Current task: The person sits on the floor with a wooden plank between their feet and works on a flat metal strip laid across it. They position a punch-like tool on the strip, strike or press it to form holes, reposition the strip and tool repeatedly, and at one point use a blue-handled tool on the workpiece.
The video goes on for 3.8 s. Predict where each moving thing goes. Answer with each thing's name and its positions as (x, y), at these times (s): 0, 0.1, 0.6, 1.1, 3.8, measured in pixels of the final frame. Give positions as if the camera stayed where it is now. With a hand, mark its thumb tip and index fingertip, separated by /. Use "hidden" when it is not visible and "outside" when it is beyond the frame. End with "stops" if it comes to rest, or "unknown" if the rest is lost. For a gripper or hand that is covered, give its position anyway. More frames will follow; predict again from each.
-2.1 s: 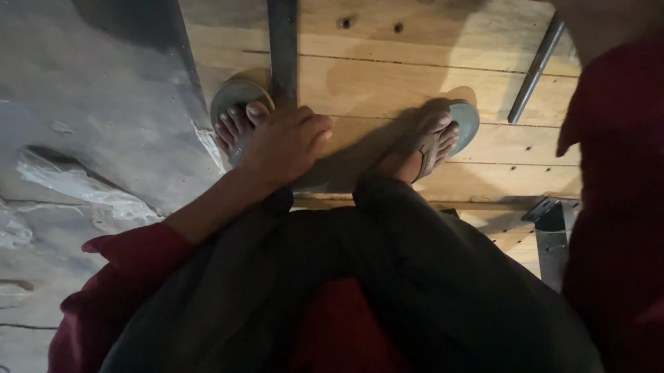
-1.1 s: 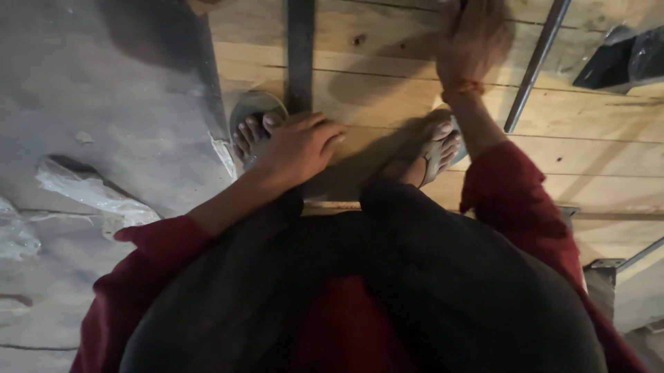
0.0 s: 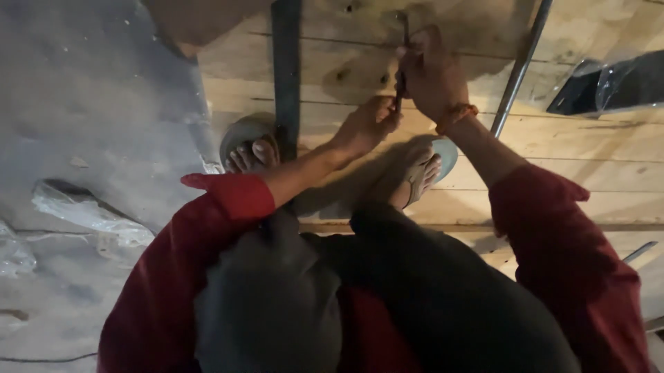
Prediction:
dark L-shaped metal hex key: (402, 64) (402, 58) (412, 65) (386, 76) hidden
left hand: (399, 118)/(396, 105) (404, 117)/(399, 113) (398, 112)/(391, 110) (378, 90)/(386, 76) (377, 164)/(380, 156)
right hand: (405, 50)/(414, 38) (409, 47)/(421, 30) (419, 46)/(438, 28) (395, 61)/(389, 54) (458, 26)/(481, 13)

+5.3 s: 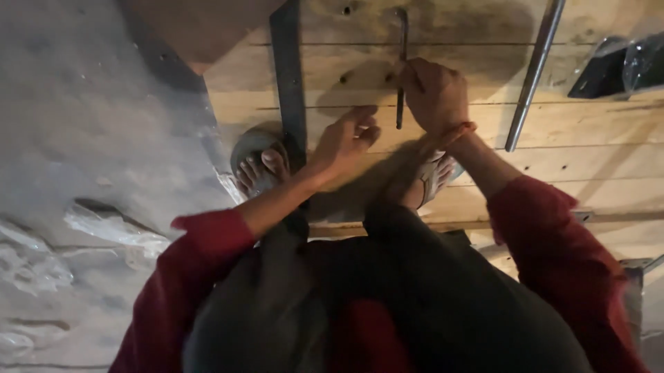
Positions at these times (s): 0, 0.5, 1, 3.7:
left hand: (376, 131)/(373, 113) (400, 127)/(388, 124) (377, 121)/(369, 119) (322, 164)/(323, 149)
right hand: (408, 62)/(406, 74) (399, 72)/(401, 80) (391, 64)/(404, 75) unknown

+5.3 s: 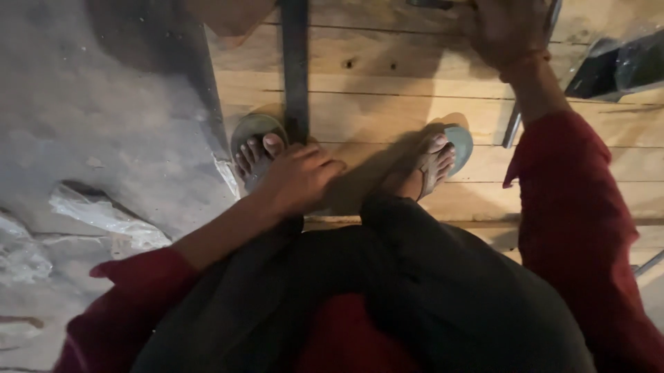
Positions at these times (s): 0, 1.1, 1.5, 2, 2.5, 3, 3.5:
dark L-shaped metal hex key: (446, 4) (426, 62) (402, 63) (385, 62) hidden hidden hidden
left hand: (328, 181)/(340, 169) (344, 164)/(347, 154) (354, 131)/(352, 115) (371, 108)/(362, 99) (383, 107)/(381, 92) (328, 68)/(332, 58) outside
right hand: (472, 11)/(472, 5) (430, 63)/(413, 78) (408, 53)/(388, 75) (393, 72)/(391, 56) (383, 86)/(362, 77) (364, 49)/(361, 39) outside

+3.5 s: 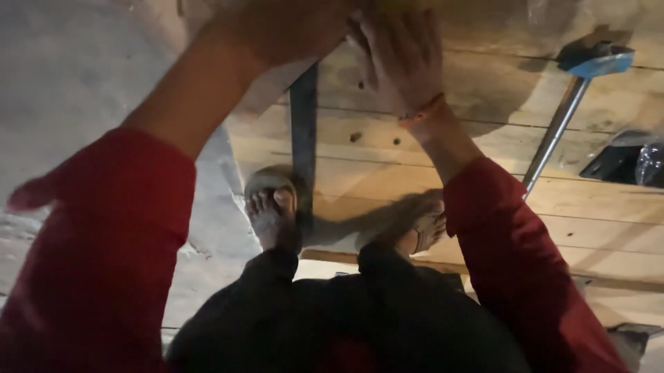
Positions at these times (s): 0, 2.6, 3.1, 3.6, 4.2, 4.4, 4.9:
dark L-shaped metal hex key: hidden hidden hidden hidden (440, 93) (445, 96) (442, 111)
left hand: (316, 31)/(322, 17) (293, 220)/(295, 207) (293, 230)/(299, 222) (321, 222)/(326, 213) (330, 223)/(335, 213) (330, 221)/(336, 213) (323, 211)/(329, 199)

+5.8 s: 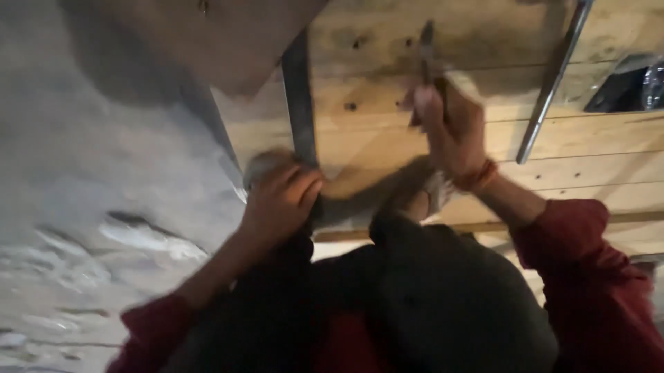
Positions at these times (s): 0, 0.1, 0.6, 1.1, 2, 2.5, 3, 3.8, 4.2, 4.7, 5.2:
dark L-shaped metal hex key: (428, 70) (425, 59) (381, 88) (358, 72) hidden hidden (367, 62) (359, 126) (366, 125) (332, 143) hidden
left hand: (321, 182)/(319, 174) (323, 189)/(323, 174) (328, 200)/(326, 188) (329, 198)/(327, 189) (334, 199)/(332, 183) (335, 197)/(333, 180) (330, 184)/(327, 167) (361, 167)/(363, 159) (404, 167)/(406, 164) (345, 179)/(339, 178) (336, 183)/(331, 178)
right hand: (429, 93)/(415, 101) (422, 76)/(421, 75) (364, 95)/(348, 83) (363, 75)/(352, 75) unknown

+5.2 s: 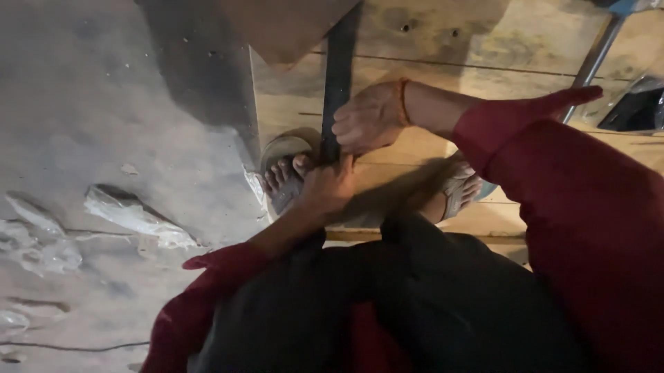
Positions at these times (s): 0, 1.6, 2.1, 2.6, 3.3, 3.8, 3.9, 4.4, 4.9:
dark L-shaped metal hex key: hidden hidden (384, 44) (426, 81) (386, 125) (364, 138) (360, 133) (367, 161) (360, 168)
left hand: (353, 171)/(347, 167) (363, 95)/(354, 77) (373, 84)/(372, 65) (388, 86)/(399, 73) (313, 143)/(317, 134) (382, 182)/(379, 175) (384, 177)/(386, 175) (380, 175)/(384, 182) (373, 188)/(365, 197)

